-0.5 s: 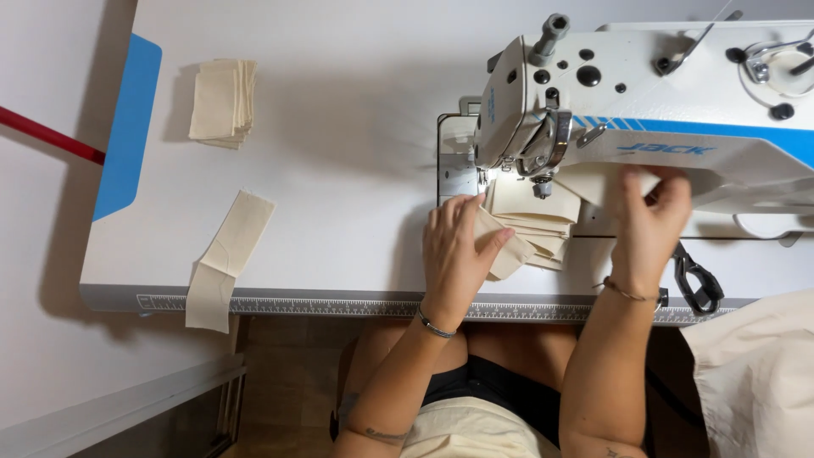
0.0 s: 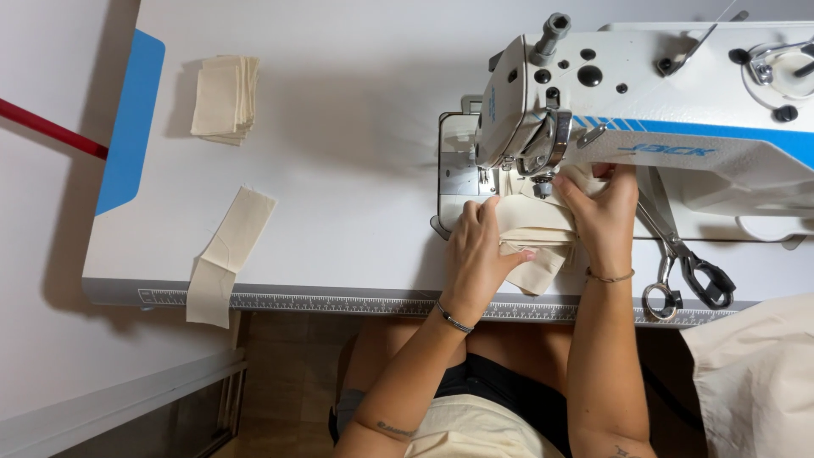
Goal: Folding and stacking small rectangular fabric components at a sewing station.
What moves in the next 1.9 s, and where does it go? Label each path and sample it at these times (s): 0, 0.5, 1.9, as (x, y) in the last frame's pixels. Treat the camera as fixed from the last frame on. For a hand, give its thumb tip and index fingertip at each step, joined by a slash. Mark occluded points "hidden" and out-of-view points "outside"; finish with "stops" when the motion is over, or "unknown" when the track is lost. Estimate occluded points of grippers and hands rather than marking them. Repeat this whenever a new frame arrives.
bundle of folded cream fabric pieces: (534, 232) (499, 258) (292, 181)
stack of folded beige fabric pieces: (579, 184) hidden (350, 126)
left hand: (531, 259)/(495, 196) (483, 307)/(489, 283) (467, 225)/(460, 228)
right hand: (560, 179)/(595, 177) (518, 245)/(539, 219) (479, 241)/(466, 241)

